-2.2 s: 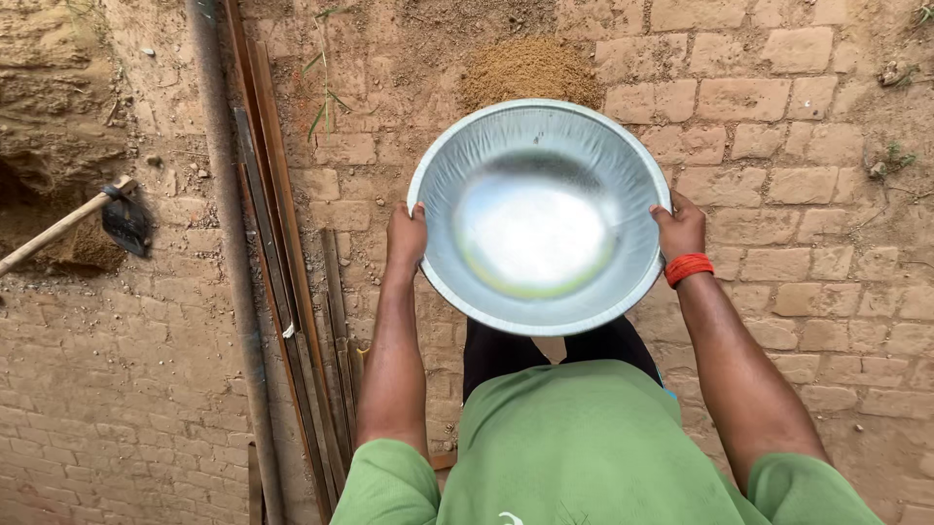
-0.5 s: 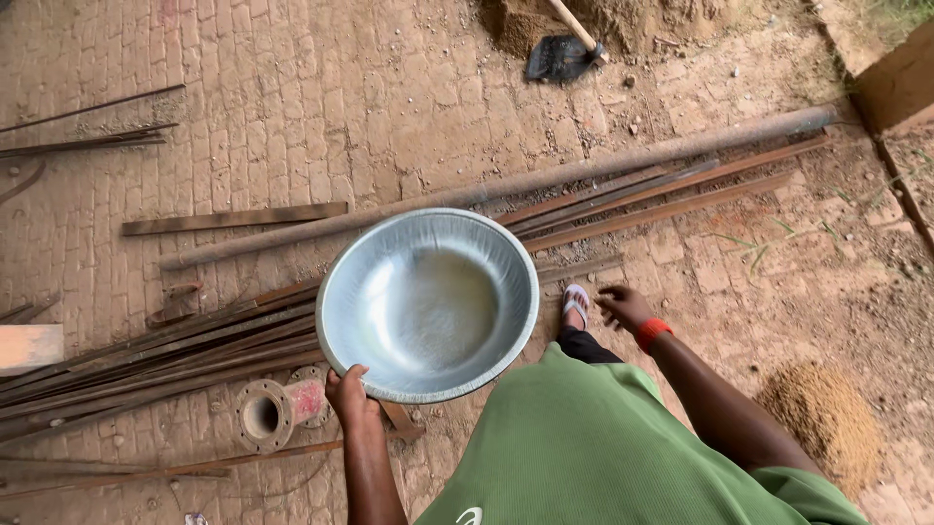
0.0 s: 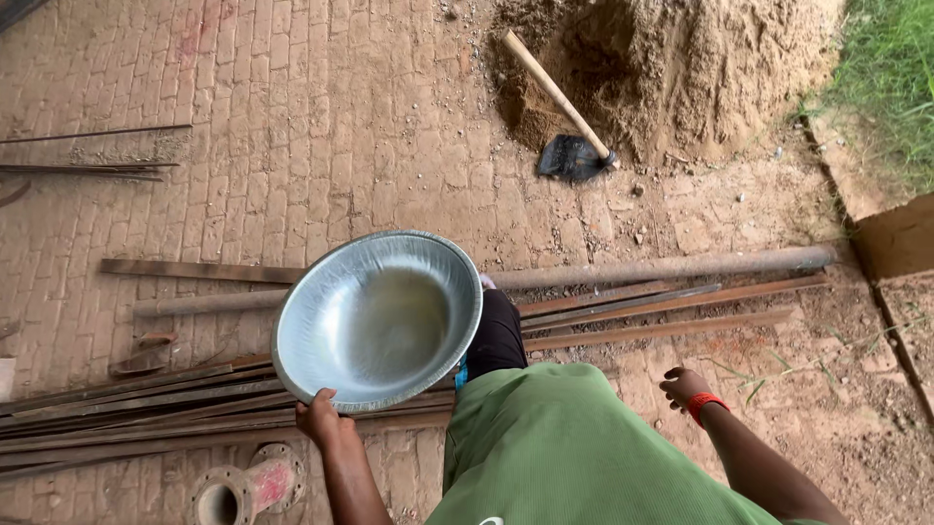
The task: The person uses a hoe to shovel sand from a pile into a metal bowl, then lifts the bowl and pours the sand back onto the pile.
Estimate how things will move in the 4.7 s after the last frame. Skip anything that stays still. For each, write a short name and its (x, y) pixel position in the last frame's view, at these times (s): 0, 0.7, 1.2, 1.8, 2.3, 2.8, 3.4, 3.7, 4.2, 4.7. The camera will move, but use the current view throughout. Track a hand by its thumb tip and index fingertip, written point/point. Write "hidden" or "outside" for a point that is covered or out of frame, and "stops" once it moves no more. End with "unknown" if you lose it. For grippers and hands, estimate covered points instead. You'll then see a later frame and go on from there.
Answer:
round metal bowl: (378, 321) (394, 66) outside outside outside (474, 9) (490, 61) (485, 71) (482, 98) (475, 114)
hoe with thick wooden handle and wide black blade: (566, 114) (566, 114) (566, 114) (566, 114) (566, 114) (566, 114) (570, 123) (567, 118) (559, 124) (545, 131)
left hand: (334, 394)/(310, 386) (340, 92)/(331, 86) outside outside outside outside (461, 72)/(462, 71) (452, 82)/(452, 83) (445, 106)/(440, 118) (434, 121)/(424, 129)
right hand: (655, 382)/(662, 371) (540, 122)/(542, 127) (543, 83)/(545, 95) (516, 46)/(525, 59) (484, 59)/(491, 72) (538, 77)/(544, 97) (536, 109)/(545, 120) stops

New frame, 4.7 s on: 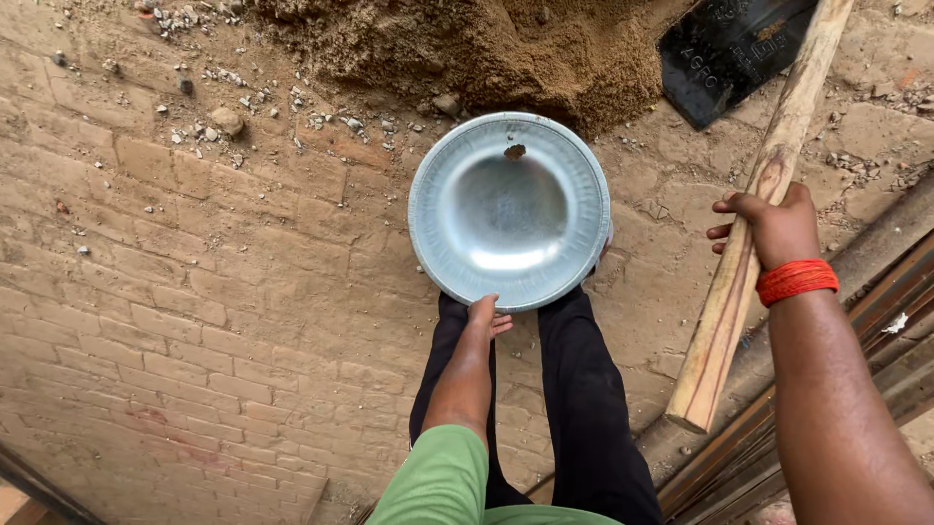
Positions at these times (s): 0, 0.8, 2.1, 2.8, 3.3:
hoe with thick wooden handle and wide black blade: (772, 168) (709, 156) (626, 169) (636, 195) (549, 170)
left hand: (498, 291)/(492, 298) (570, 371)/(546, 332) (460, 391)/(442, 350) (458, 407)/(444, 368) (476, 322)/(443, 270)
right hand: (736, 201)/(771, 188) (632, 219)/(629, 222) (578, 198)/(577, 201) (568, 241)/(563, 243) (567, 108)/(565, 114)

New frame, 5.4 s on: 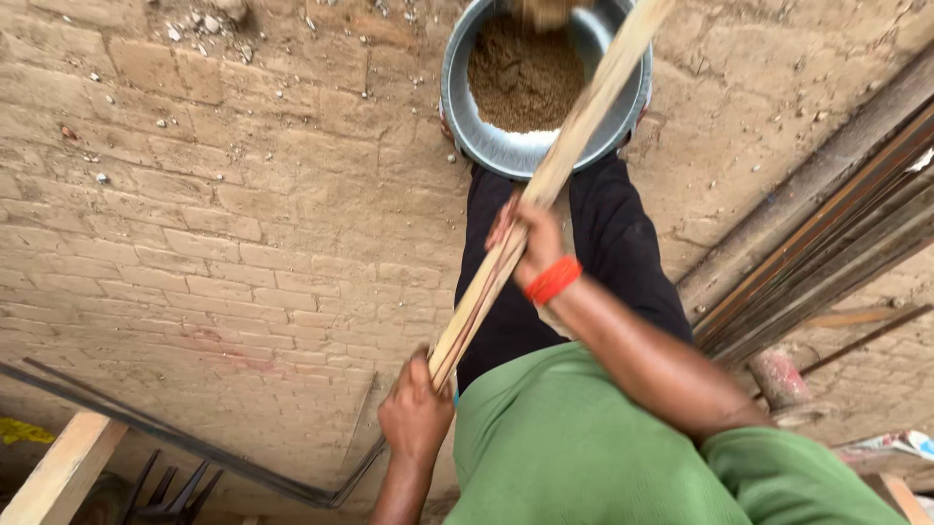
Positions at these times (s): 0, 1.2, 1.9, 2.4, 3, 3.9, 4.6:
hoe with thick wooden handle and wide black blade: (562, 163) (549, 54) (630, 117) (569, 31) (587, 134) (575, 40) (638, 120)
left hand: (439, 373)/(423, 349) (486, 176)/(465, 145) (470, 321)/(455, 303) (513, 149)/(497, 115) (439, 406)/(424, 383) (513, 148)/(499, 115) (481, 357)/(468, 329)
right hand: (514, 203)/(512, 207) outside (562, 186)/(559, 187) unknown

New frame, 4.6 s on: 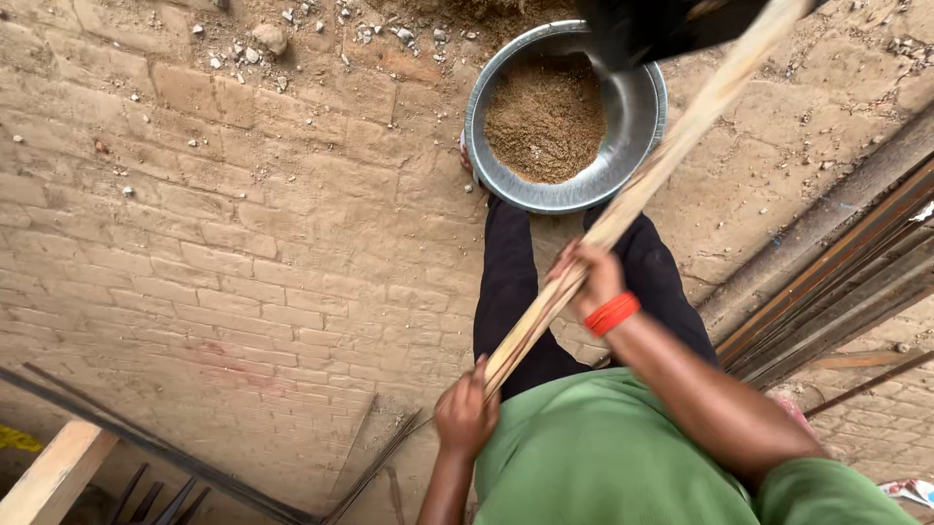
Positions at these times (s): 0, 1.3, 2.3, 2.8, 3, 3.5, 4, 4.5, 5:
round metal bowl: (565, 117) (563, 121) outside outside outside outside outside outside outside
hoe with thick wooden handle and wide black blade: (657, 163) hidden hidden hidden hidden outside stops
left hand: (494, 383)/(481, 355) (465, 140)/(448, 143) outside outside outside unknown
right hand: (580, 244)/(575, 245) (664, 143)/(673, 137) outside outside outside outside outside outside outside

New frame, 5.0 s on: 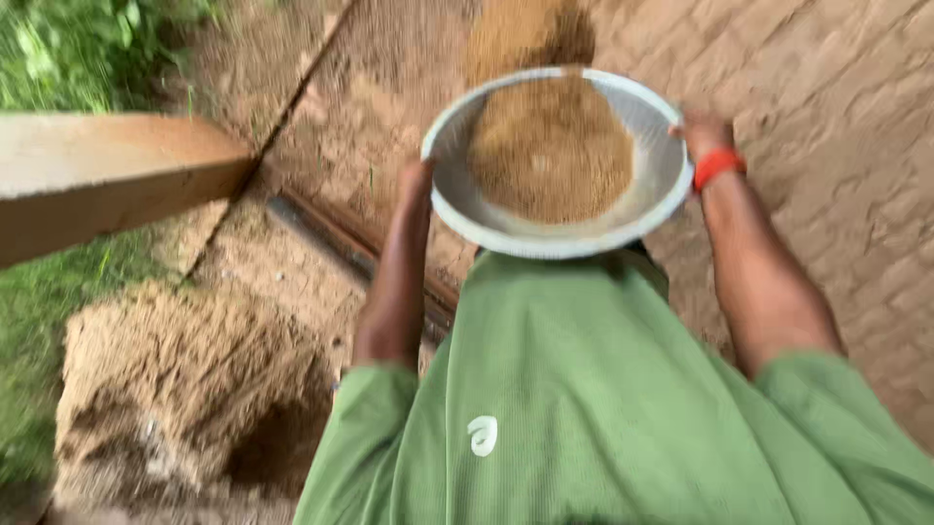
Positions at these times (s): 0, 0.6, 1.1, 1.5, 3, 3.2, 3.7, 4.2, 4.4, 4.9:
round metal bowl: (556, 162) (552, 166) (566, 153) (578, 139) (584, 143) (570, 140) (582, 150) (580, 145) (583, 182) (509, 370)
left hand: (434, 169)/(425, 169) (432, 162)/(427, 168) (449, 162)/(447, 167) (452, 150)/(453, 155) (475, 176)/(472, 181) (476, 177)/(472, 183) (478, 182)/(473, 187) (480, 196)/(478, 202) (483, 243)/(482, 248) (519, 459)/(512, 448)
right hand: (661, 159)/(669, 140) (643, 116)/(644, 113) (667, 103)/(665, 103) (671, 67)/(672, 68) (691, 75)/(685, 75) (678, 82)/(675, 82) (682, 83)/(678, 80) (683, 70)/(680, 61) (662, 99)/(658, 91) (497, 278)/(479, 267)

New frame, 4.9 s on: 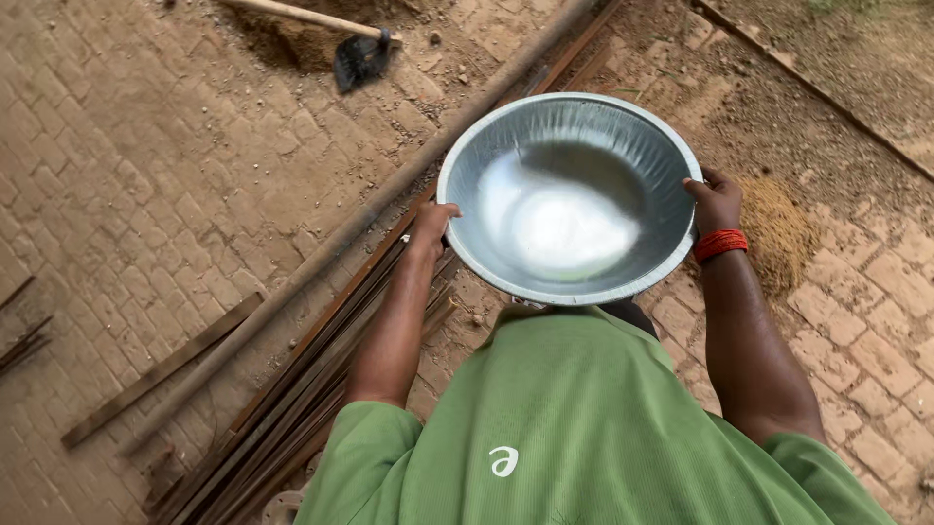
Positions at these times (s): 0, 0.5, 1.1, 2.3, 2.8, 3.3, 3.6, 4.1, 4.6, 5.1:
round metal bowl: (569, 198) (429, 205) (311, 154) (150, 62) (172, 26) (222, 52) (246, 86) (267, 105) (262, 98) (222, 19)
hoe with thick wooden handle and wide black blade: (324, 23) (324, 23) (324, 23) (324, 23) (312, 34) (325, 54) (310, 68) (294, 74) (294, 79) (284, 49)
left hand: (461, 210)/(461, 206) (372, 268)/(371, 267) (274, 221)/(271, 224) (93, 58)/(92, 60) (127, 30)/(122, 33) (184, 60)/(181, 61) (207, 104)/(202, 108) (222, 130)/(227, 139) (229, 122)/(229, 132) (173, 19)/(202, 31)
right hand: (688, 181)/(692, 165) (544, 164)/(540, 157) (535, 126)/(538, 127) (243, 34)/(253, 41) (230, 22)/(254, 32) (233, 60)/(269, 49) (230, 55)/(265, 49) (241, 25)/(269, 30) (249, 21)/(276, 33) (256, 29)/(279, 41)

